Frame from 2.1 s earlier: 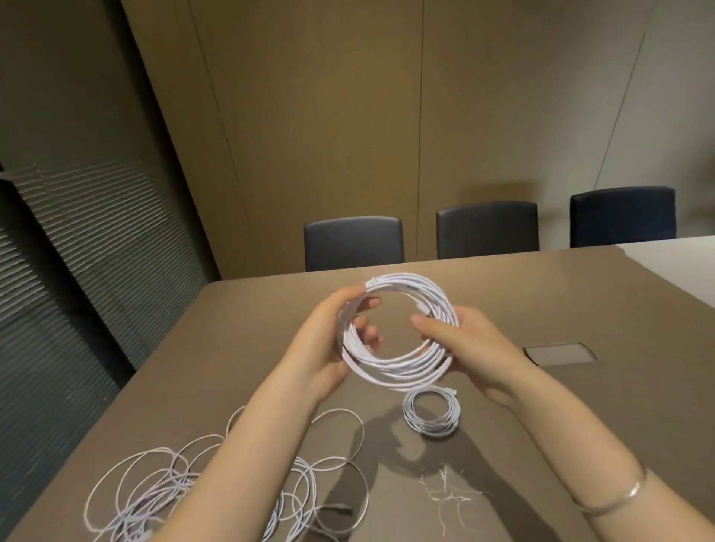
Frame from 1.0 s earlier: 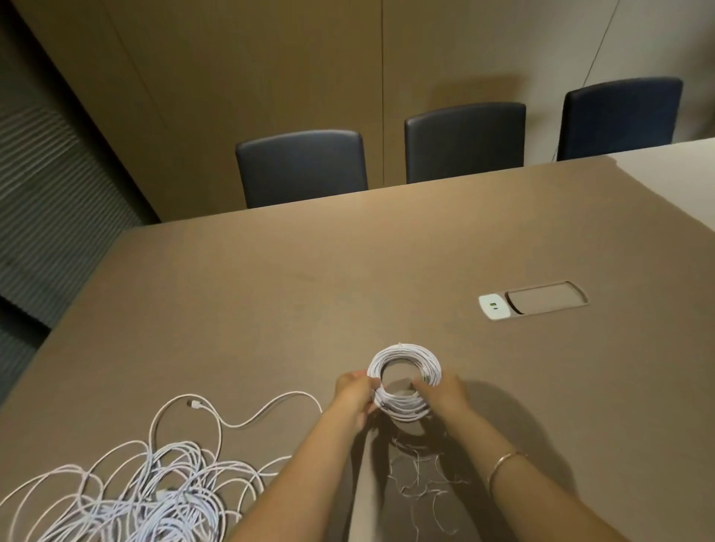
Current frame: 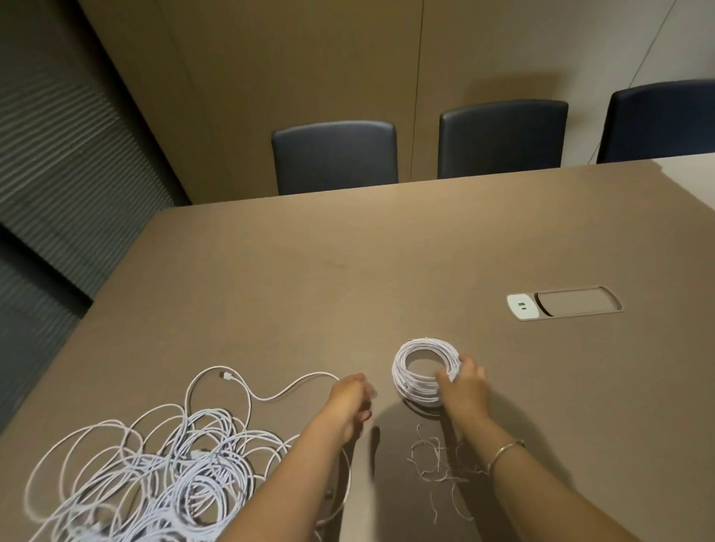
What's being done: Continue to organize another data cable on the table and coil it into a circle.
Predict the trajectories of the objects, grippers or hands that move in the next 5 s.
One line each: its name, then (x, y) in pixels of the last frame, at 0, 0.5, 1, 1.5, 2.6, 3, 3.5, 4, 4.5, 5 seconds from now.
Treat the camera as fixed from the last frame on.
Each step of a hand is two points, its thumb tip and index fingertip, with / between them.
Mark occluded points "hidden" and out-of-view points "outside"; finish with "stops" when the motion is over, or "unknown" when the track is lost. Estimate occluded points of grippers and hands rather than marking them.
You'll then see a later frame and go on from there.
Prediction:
long white USB cable: (199, 464) (199, 464) (223, 480) (222, 455) (252, 452) (210, 373) (144, 370) (139, 380) (69, 369) (65, 333)
left hand: (361, 392)/(368, 378) (231, 495)/(236, 475) outside (109, 514)/(126, 494) (156, 493)/(156, 499) (33, 401)/(44, 410) outside outside outside outside
right hand: (438, 370)/(458, 360) (313, 452)/(313, 430) (214, 537)/(198, 539) (148, 494)/(121, 500) (217, 508)/(225, 482) (131, 495)/(170, 440) (66, 486)/(69, 492) (36, 426)/(52, 401) outside outside

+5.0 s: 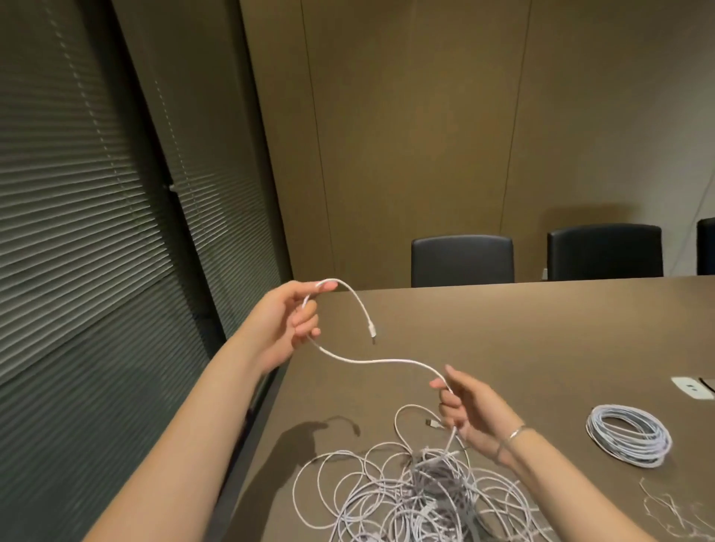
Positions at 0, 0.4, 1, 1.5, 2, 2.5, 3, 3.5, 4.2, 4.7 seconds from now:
long white USB cable: (363, 358) (386, 342) (379, 343) (330, 297) (335, 314) (383, 321) (357, 305) (373, 309) (341, 281) (298, 253)
left hand: (320, 289)/(336, 290) (373, 324)/(377, 334) (384, 307)/(403, 329) (308, 248)/(311, 260) (305, 262)/(310, 276) (355, 271)/(371, 291) (329, 263)/(342, 275) (342, 276)/(346, 296) (309, 244)/(317, 261) (264, 215)/(276, 232)
right hand: (440, 371)/(431, 387) (402, 333)/(390, 332) (369, 378)/(361, 365) (438, 430)/(445, 445) (452, 321)/(451, 322) (347, 329)/(346, 337) (352, 360)/(376, 321) (399, 323)/(406, 304) (374, 413)/(376, 410) (428, 357)/(434, 360)

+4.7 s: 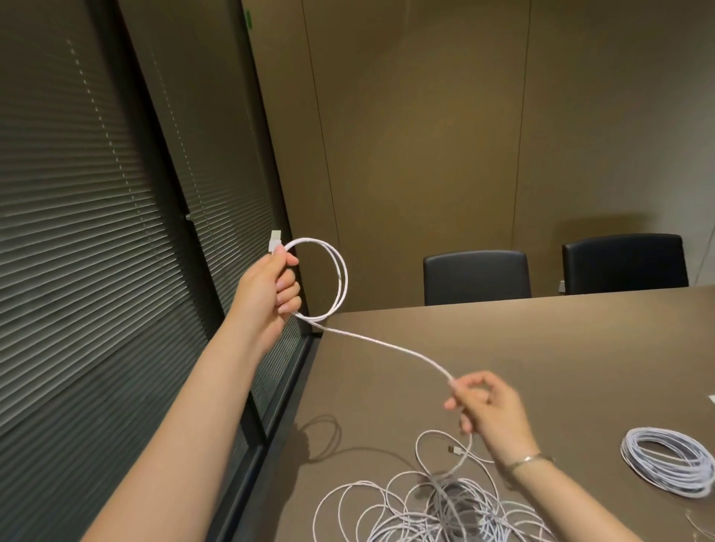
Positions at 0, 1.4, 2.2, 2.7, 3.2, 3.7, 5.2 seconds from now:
long white USB cable: (315, 283) (343, 281) (389, 325) (416, 312) (346, 293) (360, 330) (315, 285)
left hand: (281, 247)/(293, 264) (304, 247)/(309, 266) (374, 283)/(380, 311) (389, 277)/(392, 307) (313, 257)/(315, 277) (354, 287)/(352, 312) (282, 245)/(280, 266)
right hand: (450, 385)/(456, 388) (412, 398)/(423, 417) (415, 318)/(414, 296) (378, 352)/(386, 325) (438, 409)/(455, 437) (460, 324)/(451, 327) (465, 387)/(480, 393)

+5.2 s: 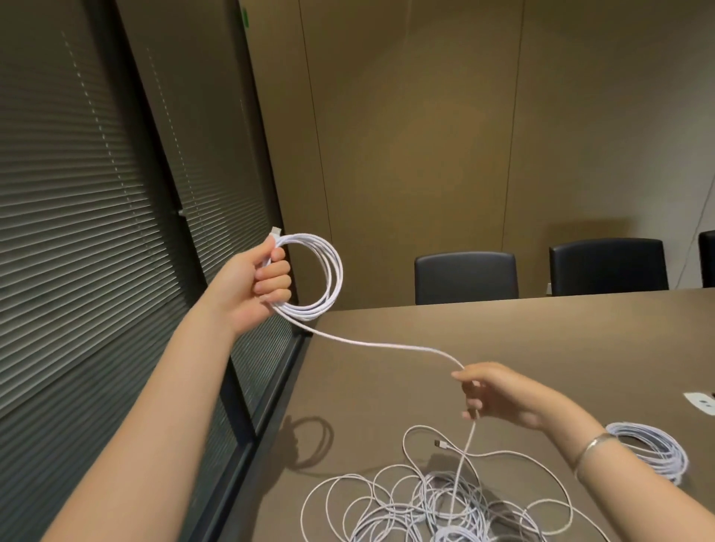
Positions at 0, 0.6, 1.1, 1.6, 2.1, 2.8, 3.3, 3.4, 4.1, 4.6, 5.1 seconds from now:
long white USB cable: (306, 278) (370, 321) (363, 314) (385, 308) (375, 288) (309, 301) (380, 305) (382, 305) (314, 271) (351, 323) (382, 324)
left hand: (275, 239)/(273, 259) (348, 280)/(360, 308) (332, 269)/(342, 288) (344, 266)/(359, 294) (335, 252)/(345, 274) (285, 260)/(286, 281) (351, 259)/(370, 301) (358, 261)/(367, 298) (276, 236)/(281, 257) (355, 280)/(349, 304) (378, 280)/(396, 306)
right hand: (449, 378)/(463, 384) (381, 324)/(380, 328) (355, 372)/(368, 337) (413, 308)/(406, 297) (343, 396)/(344, 380) (456, 336)/(443, 334) (355, 315)/(346, 299) (350, 321)/(348, 304) (413, 401)/(433, 421) (435, 309)/(436, 323) (378, 312)/(390, 302)

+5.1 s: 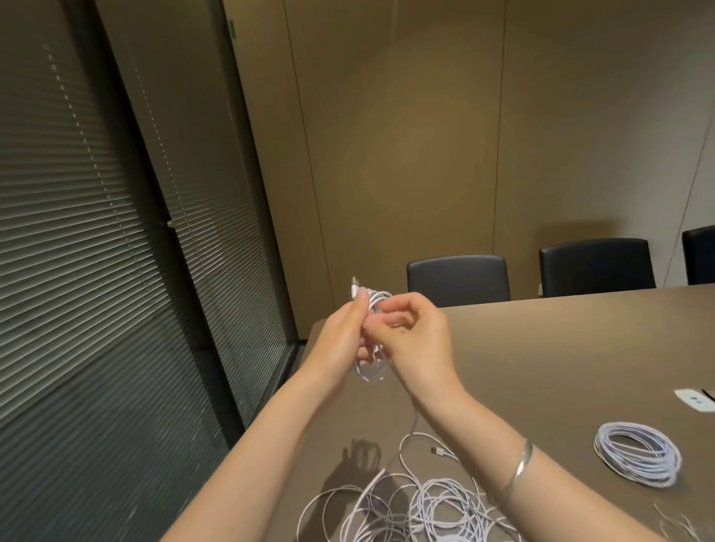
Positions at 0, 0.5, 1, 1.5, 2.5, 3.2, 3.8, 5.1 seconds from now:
long white USB cable: (372, 333) (349, 286) (312, 278) (341, 335) (374, 344) (360, 293) (323, 341) (344, 278)
left hand: (367, 289)/(387, 314) (313, 258)/(319, 276) (277, 239)/(280, 258) (335, 287)/(332, 312) (366, 294)/(373, 323) (320, 260)/(335, 278) (311, 287)/(309, 311) (294, 248)/(313, 268)
right hand: (368, 321)/(379, 311) (361, 389)/(365, 387) (422, 406)/(445, 411) (431, 316)/(426, 320) (407, 297)/(409, 278) (352, 363)/(370, 349) (427, 372)/(464, 387) (360, 376)/(366, 383)

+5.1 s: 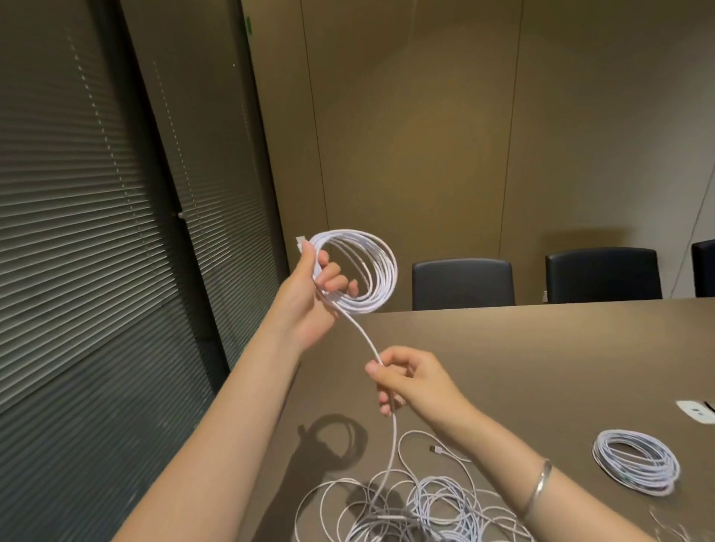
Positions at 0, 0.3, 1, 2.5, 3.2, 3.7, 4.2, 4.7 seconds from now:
long white USB cable: (354, 272) (343, 274) (359, 338) (319, 308) (376, 348) (378, 337) (351, 294) (310, 302)
left hand: (306, 241)/(325, 261) (301, 232)/(308, 255) (375, 297)/(366, 326) (290, 254)/(295, 278) (373, 299)/(397, 318) (356, 283)/(367, 311) (305, 244)/(321, 268) (272, 251)/(284, 275)
right hand: (366, 367)/(372, 375) (392, 421)/(413, 441) (398, 324)/(383, 315) (432, 409)/(453, 412) (373, 321)/(375, 311) (358, 353)/(393, 346) (378, 423)/(390, 435) (449, 355)/(446, 359)

